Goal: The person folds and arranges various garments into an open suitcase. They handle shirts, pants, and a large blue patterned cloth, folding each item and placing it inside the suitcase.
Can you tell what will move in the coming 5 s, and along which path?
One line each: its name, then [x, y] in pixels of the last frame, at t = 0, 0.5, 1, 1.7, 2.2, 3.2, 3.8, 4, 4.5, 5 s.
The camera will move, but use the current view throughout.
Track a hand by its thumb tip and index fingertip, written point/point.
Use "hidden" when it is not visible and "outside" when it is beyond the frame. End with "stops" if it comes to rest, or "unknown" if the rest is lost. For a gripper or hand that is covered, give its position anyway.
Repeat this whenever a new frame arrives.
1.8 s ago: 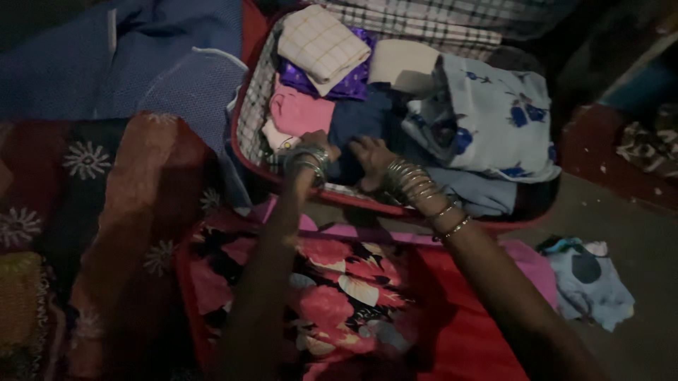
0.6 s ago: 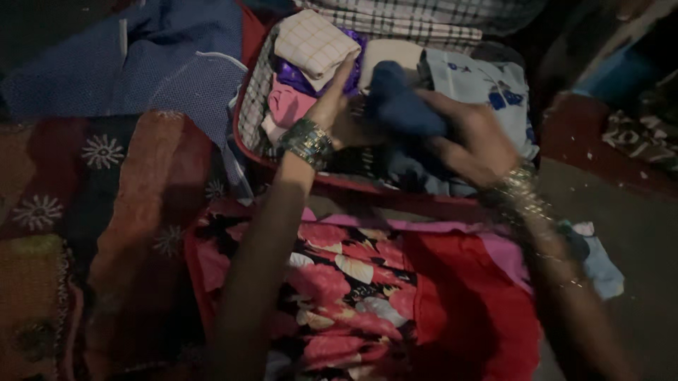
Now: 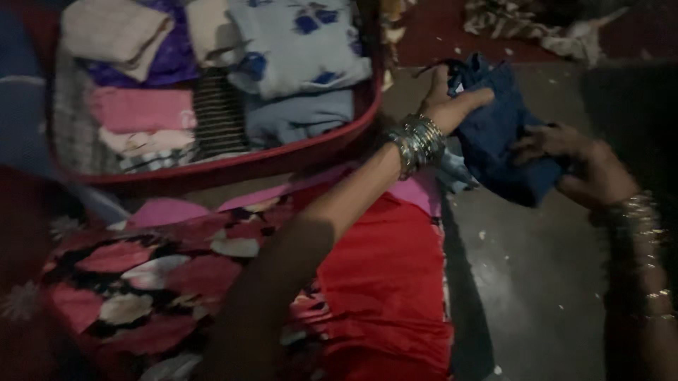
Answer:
dark blue denim shorts: [500, 132] [477, 151] [483, 146] stops
pale blue floral garment: [299, 42] [299, 42] [299, 42] [288, 38] [285, 32] [191, 92] [181, 120] stops
cream checked cloth: [114, 34] [114, 34] [114, 34] [114, 34] [114, 34] [114, 34] [114, 21] [125, 15] [115, 35] [108, 34]
left hand: [491, 95]/[442, 61] [465, 156]/[462, 125] [432, 68]/[436, 61] [238, 55]/[237, 60] [238, 60]/[237, 78] [134, 69]/[145, 81] [115, 42]/[112, 40] [123, 38]/[121, 25] [78, 37]/[73, 30] [70, 56]/[95, 67]
right hand: [538, 181]/[518, 160] [501, 203]/[485, 170] [473, 154]/[459, 119] [281, 104]/[249, 28] [296, 75]/[251, 15] [196, 142]/[141, 104] [165, 69]/[138, 41] [133, 54]/[112, 27] [125, 38]/[140, 18] [109, 38]/[122, 19]

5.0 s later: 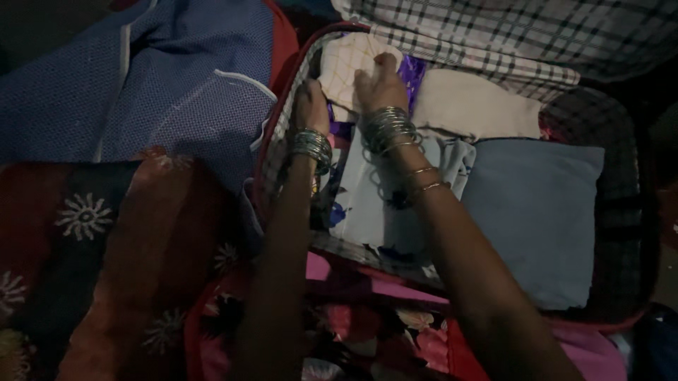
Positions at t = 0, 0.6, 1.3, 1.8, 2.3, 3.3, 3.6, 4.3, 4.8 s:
cream checked cloth: [355, 69] [340, 78] [345, 73] [342, 76] stops
left hand: [312, 75]/[315, 84] [333, 98]/[334, 78] [330, 97]/[326, 69] [328, 97]/[326, 70] [365, 150]/[335, 132] [382, 179]/[350, 140] [393, 232]/[378, 164] [393, 228]/[383, 164] [348, 147]/[326, 104]
right hand: [357, 75]/[376, 61] [339, 93]/[342, 70] [348, 86]/[361, 61] [347, 88]/[349, 63] [433, 182]/[452, 159] [401, 202]/[412, 164] [415, 227]/[407, 172] [408, 242]/[407, 191] [379, 103]/[389, 82]

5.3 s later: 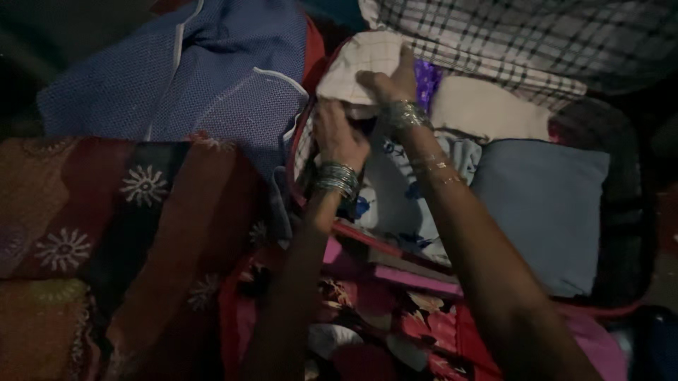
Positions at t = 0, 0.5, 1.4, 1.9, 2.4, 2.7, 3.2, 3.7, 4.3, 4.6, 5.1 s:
dark blue denim shorts: [657, 355] [657, 355] [657, 355] [657, 355] [657, 355] [657, 355] [657, 355] outside [670, 380] [660, 378] outside
cream checked cloth: [360, 72] [342, 170] [340, 176] [330, 174] [341, 170] stops
left hand: [356, 128]/[331, 90] [345, 164]/[348, 141] [332, 165]/[330, 141] [342, 167]/[338, 139] [412, 195]/[406, 167] [525, 229]/[527, 198] outside outside [670, 362]/[633, 315] [673, 366]/[619, 316] outside/[651, 352]
right hand: [360, 74]/[400, 43] [338, 173]/[376, 141] [346, 182]/[350, 145] [351, 189]/[348, 151] [419, 209]/[409, 185] [521, 237]/[523, 219] outside outside outside outside outside

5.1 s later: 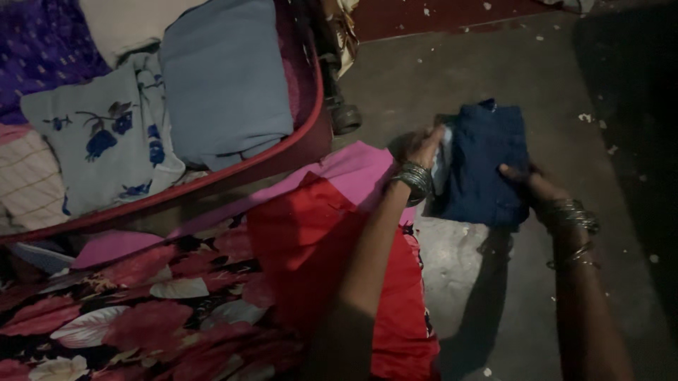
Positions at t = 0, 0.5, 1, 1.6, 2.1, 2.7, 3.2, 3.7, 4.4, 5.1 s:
dark blue denim shorts: [487, 164] [488, 163] [489, 147] [253, 67] [198, 72] [204, 91] stops
purple patterned satin cloth: [44, 55] [44, 55] [44, 55] [44, 55] [44, 55] [44, 55] [56, 56] [65, 27] [58, 45] [115, 24]
left hand: [444, 126]/[438, 130] [472, 142]/[452, 134] [457, 146]/[473, 130] [227, 92]/[207, 20] [171, 90]/[157, 98] outside [32, 101]/[57, 108] [14, 110]/[24, 100] [12, 89]/[4, 86] [33, 100]/[24, 92]
right hand: [498, 173]/[521, 165] [501, 172]/[520, 145] [507, 152]/[536, 116] [277, 64]/outside [229, 54]/[203, 34] [40, 79]/outside [42, 116]/[1, 45] [68, 58]/[61, 33] [47, 82]/[57, 46] [110, 33]/[103, 29]

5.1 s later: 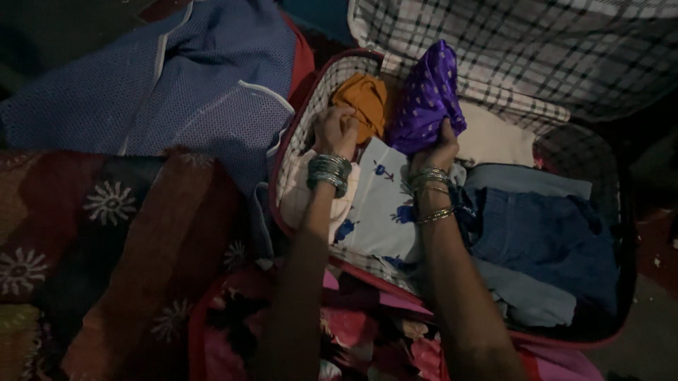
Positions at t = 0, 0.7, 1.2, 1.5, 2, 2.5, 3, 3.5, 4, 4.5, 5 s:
cream checked cloth: [318, 196] [326, 199] [375, 140] [473, 128] [609, 213] outside outside outside hidden hidden hidden
purple patterned satin cloth: [427, 101] [428, 101] [495, 143] [651, 211] outside outside outside outside outside outside outside
left hand: [351, 121]/[350, 111] [336, 182]/[338, 168] [373, 126]/[354, 76] [487, 107]/[439, 44] [644, 177]/[546, 152] outside outside outside outside outside outside/[602, 374]
right hand: [447, 119]/[433, 107] [444, 122]/[448, 110] [540, 140]/[508, 114] outside/[661, 135] outside outside outside outside outside outside outside

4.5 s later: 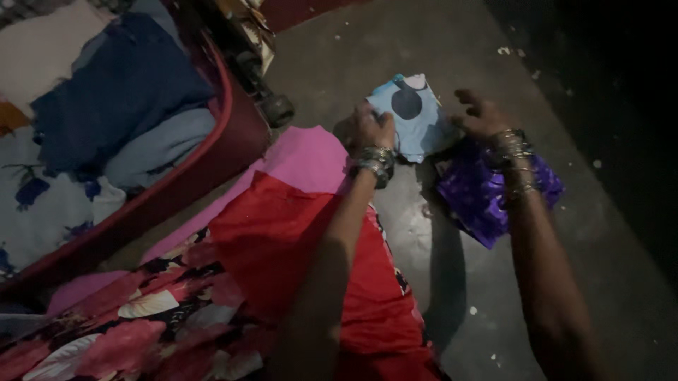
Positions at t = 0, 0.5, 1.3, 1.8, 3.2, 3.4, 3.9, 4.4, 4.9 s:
small light blue clothes bundle with dark circle: [411, 116] [409, 109] [275, 26] outside outside outside outside outside outside
left hand: [386, 113]/[375, 105] [407, 104]/[373, 110] [261, 24]/[233, 7] outside outside outside outside outside [135, 9]/outside
right hand: [452, 123]/[460, 94] [411, 104]/[416, 108] [278, 32]/outside outside [17, 142]/outside [17, 139]/outside [10, 113]/outside outside outside

